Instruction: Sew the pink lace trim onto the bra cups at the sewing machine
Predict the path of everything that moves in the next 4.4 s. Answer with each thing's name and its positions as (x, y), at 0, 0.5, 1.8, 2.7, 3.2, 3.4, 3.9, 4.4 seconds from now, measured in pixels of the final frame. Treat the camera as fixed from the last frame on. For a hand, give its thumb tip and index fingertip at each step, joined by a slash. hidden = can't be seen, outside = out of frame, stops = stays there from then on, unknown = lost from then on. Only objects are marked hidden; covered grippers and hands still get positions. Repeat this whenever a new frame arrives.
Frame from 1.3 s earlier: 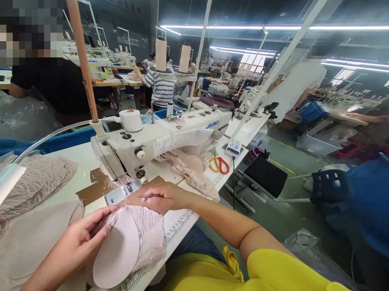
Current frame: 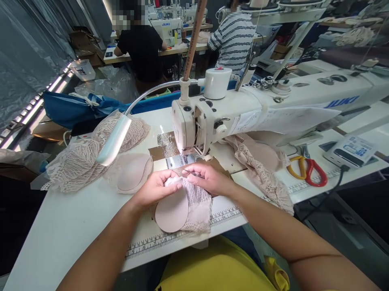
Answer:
pink bra cup with lace: (181, 207) (181, 209) (184, 207) (187, 198) (173, 188) (172, 186) (170, 183) (168, 173)
black thread snips: (191, 173) (189, 176) (197, 179) (199, 170) (193, 176) stops
left hand: (183, 185)/(177, 186) (181, 185)/(177, 188) (181, 181)/(175, 183) (185, 184)/(186, 170) (176, 173)/(183, 162) (174, 172)/(182, 162) (180, 175)/(187, 166) (175, 169)/(182, 159)
right hand: (188, 177)/(182, 174) (188, 181)/(183, 177) (192, 180)/(192, 182) (197, 170)/(199, 171) (195, 175)/(190, 171) (195, 178)/(189, 172) (193, 178)/(191, 175) (194, 176)/(187, 170)

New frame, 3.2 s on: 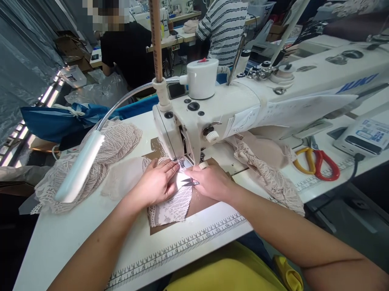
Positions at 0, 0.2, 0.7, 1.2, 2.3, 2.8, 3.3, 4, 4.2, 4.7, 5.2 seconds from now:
pink bra cup with lace: (170, 198) (169, 196) (167, 193) (164, 182) (178, 235) (181, 237) (182, 237) (211, 223) (213, 225) stops
pink bra cup with lace: (123, 178) (123, 178) (123, 178) (123, 178) (123, 178) (123, 178) (123, 178) (141, 220) (141, 225) (143, 235) (151, 232)
black thread snips: (191, 182) (191, 182) (191, 184) (190, 183) (191, 199) (189, 195) (186, 187) (198, 195) (177, 189) (174, 193) (172, 189)
left hand: (173, 181)/(179, 167) (170, 180)/(178, 167) (176, 183)/(184, 172) (171, 177)/(178, 164) (168, 206)/(174, 205) (175, 201)/(179, 212) (174, 204)/(172, 220) (148, 188)/(146, 193) (148, 189)/(149, 194) (145, 204)/(150, 183) (160, 201)/(159, 197)
right hand: (193, 181)/(187, 177) (193, 184)/(187, 178) (191, 185)/(189, 181) (192, 183)/(184, 176) (182, 206)/(171, 193) (181, 202)/(174, 195) (180, 193)/(178, 191) (197, 196)/(196, 201) (167, 198)/(169, 190) (166, 201)/(176, 203) (160, 196)/(165, 197)

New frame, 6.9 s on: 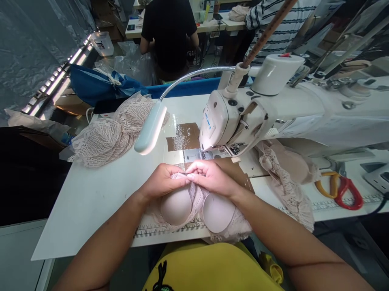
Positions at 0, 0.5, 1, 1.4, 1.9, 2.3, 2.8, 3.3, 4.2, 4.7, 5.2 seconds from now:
pink bra cup with lace: (176, 205) (180, 203) (181, 198) (183, 195) (192, 179) (190, 169) (189, 165) (188, 163) (188, 162) (188, 161) (183, 155)
black thread snips: (194, 173) (197, 172) (201, 171) (211, 175) (216, 171) (210, 174) (210, 173) (210, 174) (208, 172) (207, 173) (227, 169)
left hand: (190, 180)/(186, 184) (186, 180)/(184, 181) (171, 181)/(165, 182) (174, 173)/(168, 173) (192, 156)/(193, 151) (203, 173)/(203, 163) (200, 174)/(203, 158) (195, 171)/(202, 159) (194, 168)/(205, 163) (194, 165)/(203, 161) (191, 165)/(200, 155)
right hand: (188, 177)/(188, 176) (188, 179)/(192, 177) (193, 175)/(197, 175) (203, 180)/(207, 181) (215, 173)/(212, 175) (215, 176)/(205, 170) (215, 175)/(208, 170) (215, 174)/(206, 169) (217, 173)/(207, 167) (216, 174)/(206, 167) (221, 180)/(221, 175)

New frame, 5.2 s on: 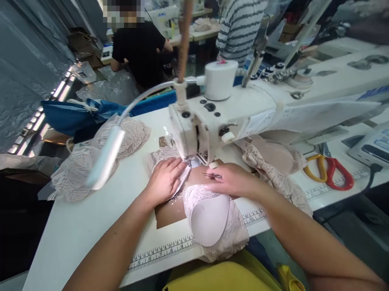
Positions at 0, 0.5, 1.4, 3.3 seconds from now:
pink bra cup with lace: (214, 220) (187, 233) hidden hidden
pink bra cup with lace: (167, 170) (147, 219) hidden hidden
black thread snips: (213, 175) (197, 198) (226, 180) (304, 175)
left hand: (178, 177)/(186, 165) (142, 203)/(148, 198) (106, 190)/(102, 173) (273, 150)/(258, 149)
right hand: (209, 189)/(209, 182) (186, 203)/(193, 209) (222, 180)/(218, 178) (298, 181)/(295, 169)

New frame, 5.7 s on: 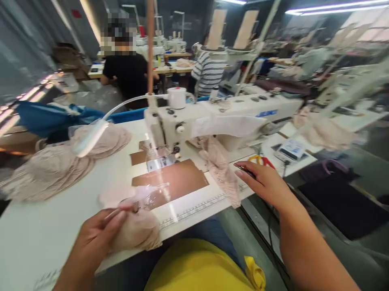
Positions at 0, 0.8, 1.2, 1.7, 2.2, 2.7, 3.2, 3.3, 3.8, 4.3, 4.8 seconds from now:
black thread snips: (246, 171) (157, 210) (203, 183) (210, 177) stops
lace-covered pink bra cup: (137, 229) (141, 235) (141, 241) (180, 225) (198, 193) (164, 222) (172, 253) (169, 247) (166, 231) (157, 207) (154, 228)
teardrop pink bra cup with lace: (120, 196) (120, 196) (120, 196) (129, 203) (77, 223) (72, 219) stops
left hand: (129, 211)/(132, 208) (149, 230)/(154, 198) (149, 236)/(155, 207) (139, 219)/(142, 202) (119, 230)/(112, 201) (136, 231)/(143, 225) (163, 254)/(169, 215) (156, 247)/(169, 234) (159, 225)/(157, 238) (168, 226)/(169, 205) (143, 247)/(140, 200)
right hand: (238, 172)/(233, 168) (147, 214)/(148, 223) (190, 188)/(188, 183) (190, 229)/(190, 220) (189, 215)/(186, 218) (188, 209)/(192, 213) (170, 249)/(170, 241) (171, 239)/(172, 229) (180, 205)/(178, 227) (164, 206)/(167, 212) (161, 226)/(161, 224)

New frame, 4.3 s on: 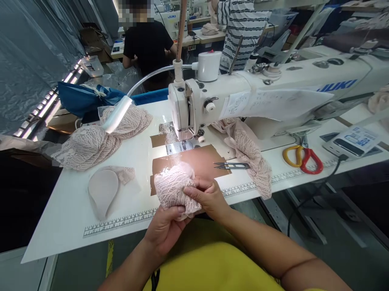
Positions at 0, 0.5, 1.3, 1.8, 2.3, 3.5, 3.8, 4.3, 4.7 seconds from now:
lace-covered pink bra cup: (177, 189) (176, 209) (180, 211) (182, 208) (182, 204) (169, 165) (168, 158) (166, 155) (165, 154)
left hand: (188, 208)/(188, 188) (166, 223)/(162, 181) (174, 200)/(176, 203) (178, 192)/(181, 199) (182, 186)/(179, 192) (184, 159)/(187, 153) (183, 153)/(187, 150) (181, 151)/(184, 148) (178, 154)/(178, 145)
right hand: (185, 189)/(188, 195) (182, 208)/(182, 205) (177, 199)/(184, 203) (183, 191)/(188, 194) (181, 184)/(186, 187) (196, 159)/(187, 160) (195, 158)/(186, 154) stops

